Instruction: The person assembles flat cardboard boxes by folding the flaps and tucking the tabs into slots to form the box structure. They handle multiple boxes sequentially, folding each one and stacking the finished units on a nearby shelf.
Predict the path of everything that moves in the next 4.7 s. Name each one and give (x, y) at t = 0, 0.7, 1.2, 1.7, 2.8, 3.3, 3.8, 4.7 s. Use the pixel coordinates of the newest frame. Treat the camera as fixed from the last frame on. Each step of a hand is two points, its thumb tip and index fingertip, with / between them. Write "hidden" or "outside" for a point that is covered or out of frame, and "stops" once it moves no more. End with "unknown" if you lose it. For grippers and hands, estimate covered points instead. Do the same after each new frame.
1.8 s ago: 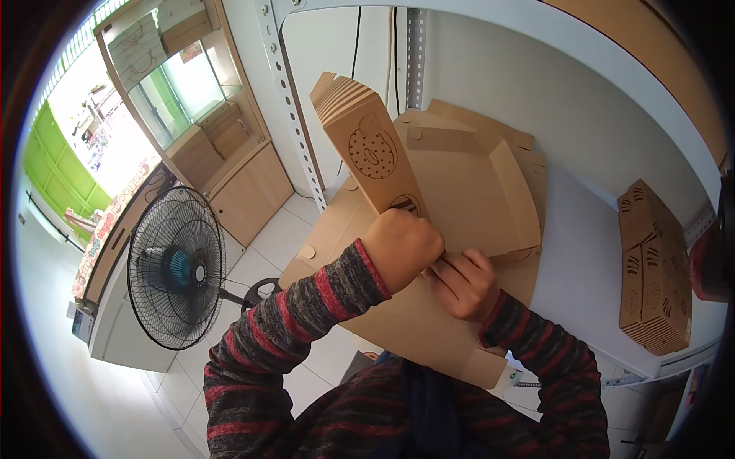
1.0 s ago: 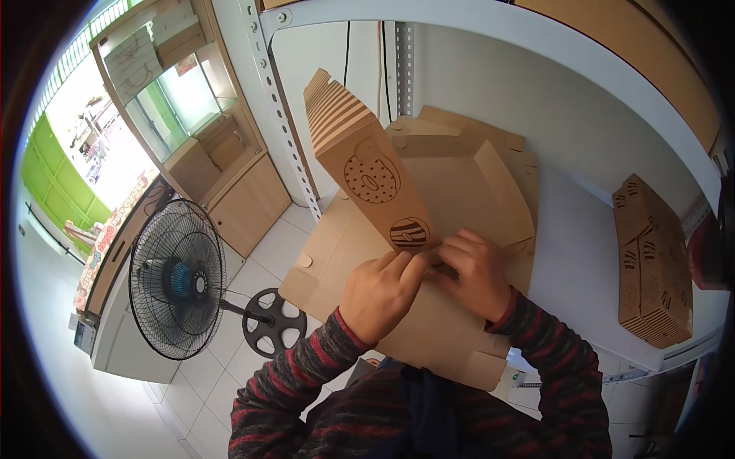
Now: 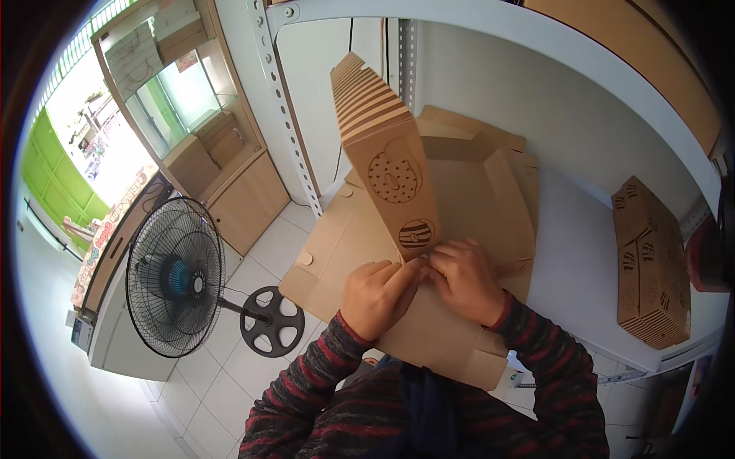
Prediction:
donut-print cardboard box: (434, 193) (426, 200) (453, 222) (439, 195) (442, 202) stops
left hand: (414, 279)/(417, 268) (383, 237)/(334, 200) (390, 202)/(362, 149) (450, 315)/(444, 274) (411, 343)/(401, 343) (436, 333)/(443, 319) (424, 331)/(429, 314) (429, 344)/(431, 325)
right hand: (424, 270)/(434, 271) (531, 198)/(549, 169) (530, 235)/(520, 212) (502, 266)/(496, 256) (469, 316)/(458, 308) (459, 324)/(460, 321) (455, 325)/(451, 320) (449, 336)/(448, 314)

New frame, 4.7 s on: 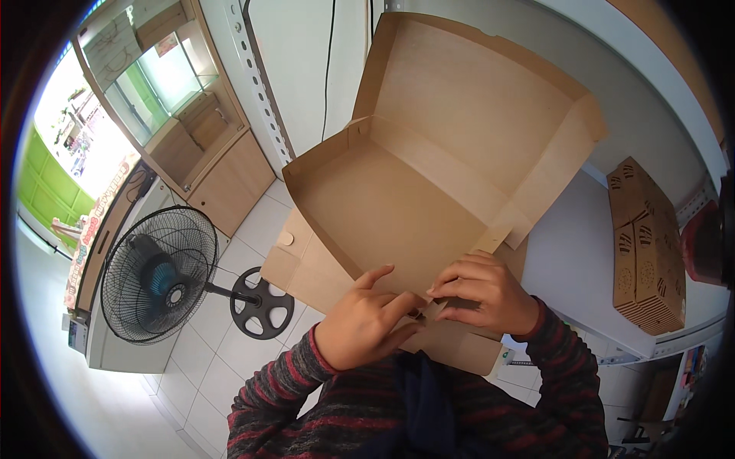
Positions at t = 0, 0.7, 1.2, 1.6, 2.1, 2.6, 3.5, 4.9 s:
left hand: (419, 328)/(420, 308) (408, 313)/(402, 311) (419, 321)/(447, 293) (429, 329)/(447, 308) (443, 302)/(470, 266) (435, 283)/(469, 241) (454, 293)/(457, 267) (463, 263)/(468, 255)
right hand: (440, 319)/(438, 296) (419, 310)/(430, 299) (519, 248)/(546, 224) (527, 239)/(545, 231) (501, 276)/(508, 263) (515, 267)/(514, 248) (500, 261)/(503, 264) (486, 281)/(485, 282)

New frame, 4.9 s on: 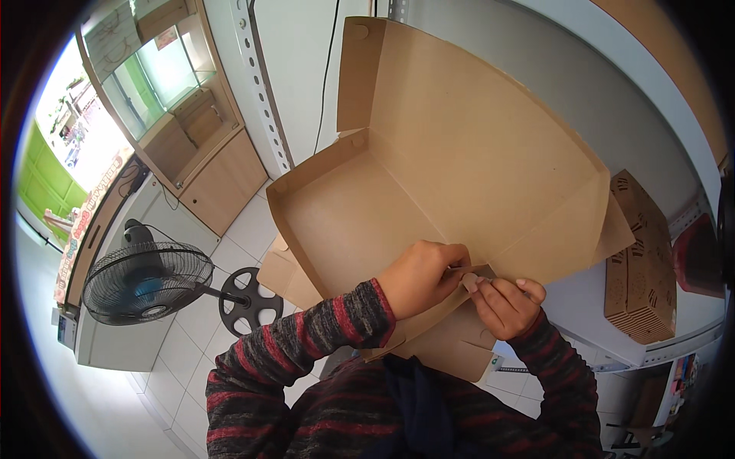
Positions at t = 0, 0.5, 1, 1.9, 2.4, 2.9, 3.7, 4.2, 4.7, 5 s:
donut-print cardboard box: (425, 201) (423, 198) (423, 199) (416, 197) (435, 194) (485, 205) (409, 192) (381, 182) stops
left hand: (459, 273)/(463, 265) (457, 277)/(463, 267) (461, 298)/(459, 283) (462, 278)/(455, 274) (417, 314)/(421, 300) (414, 335)/(423, 329) (291, 159)/(305, 156) (471, 301)/(473, 269) (446, 251)/(460, 245) (448, 260)/(458, 256)
right hand: (481, 290)/(480, 292) (481, 293)/(477, 288) (484, 284)/(482, 277) (506, 291)/(584, 283) (559, 225)/(549, 224) (610, 251)/(600, 239) (498, 289)/(543, 230) (460, 313)/(501, 236) (473, 297)/(477, 286) (463, 298)/(464, 294)

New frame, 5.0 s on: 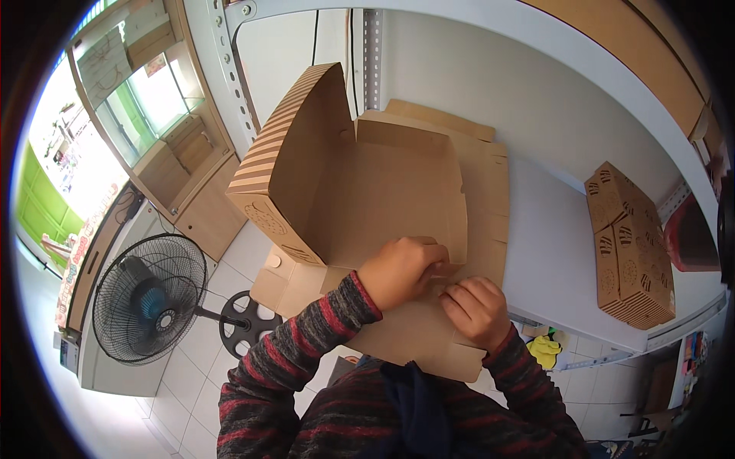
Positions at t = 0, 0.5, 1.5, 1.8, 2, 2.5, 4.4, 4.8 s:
donut-print cardboard box: (362, 197) (363, 198) (360, 200) (358, 198) (359, 199) (374, 190) (426, 216) (427, 220)
left hand: (431, 267)/(441, 262) (431, 274)/(440, 270) (428, 283)/(432, 276) (434, 278)/(440, 271) (431, 274)/(438, 267) (394, 309)/(400, 272) (331, 181)/(339, 168) (324, 231)/(319, 182)
right hand: (450, 302)/(450, 298) (454, 296)/(452, 293) (459, 284)/(461, 271) (456, 280)/(461, 274) (455, 277)/(457, 275) (497, 266)/(503, 262) (500, 196)/(500, 180) (526, 198)/(532, 165)

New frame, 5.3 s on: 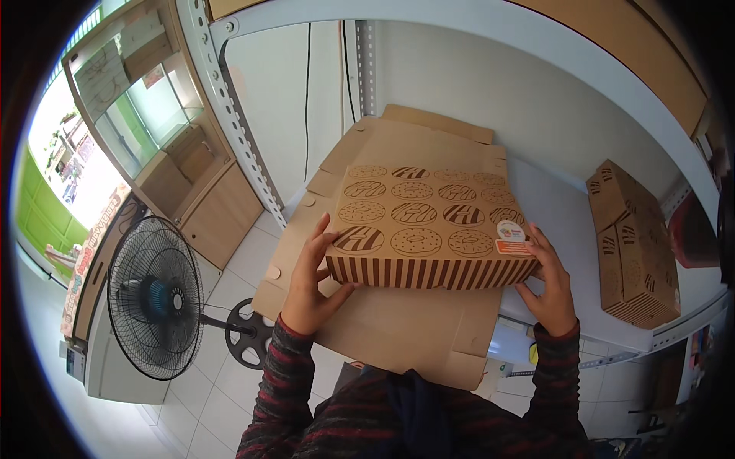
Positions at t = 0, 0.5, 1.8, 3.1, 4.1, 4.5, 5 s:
donut-print cardboard box: (427, 226) (428, 224) (440, 213) (636, 187) (645, 193) stops
left hand: (351, 283)/(335, 230) (356, 282)/(340, 232) (345, 282)/(341, 245) (354, 315)/(364, 291) (329, 315)/(336, 295) (331, 317)/(338, 297) (307, 316)/(309, 295)
right hand: (515, 284)/(528, 241) (496, 292)/(516, 257) (532, 271)/(538, 237) (665, 200)/(670, 206) (627, 197)/(633, 189) (630, 199)/(635, 189) (601, 217)/(611, 201)

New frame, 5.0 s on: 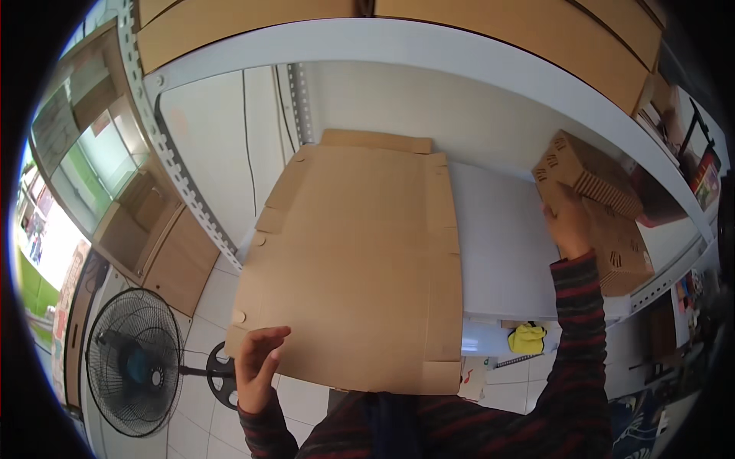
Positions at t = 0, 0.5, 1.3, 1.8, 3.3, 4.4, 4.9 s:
flat cardboard box blank: (358, 250) (358, 250) (358, 250) (358, 250) (344, 263) (333, 234) (315, 269)
left hand: (279, 352)/(278, 330) (286, 342)/(286, 322) (272, 342)/(272, 324) (263, 351)/(258, 333) (254, 347)/(231, 329) (177, 277)/(197, 249) unknown
right hand: (556, 206)/(564, 189) (607, 244)/(621, 246) (619, 210)/(632, 186) (544, 178)/(552, 145) (434, 315)/(430, 268) (508, 275)/(486, 251) (430, 402)/(402, 380)

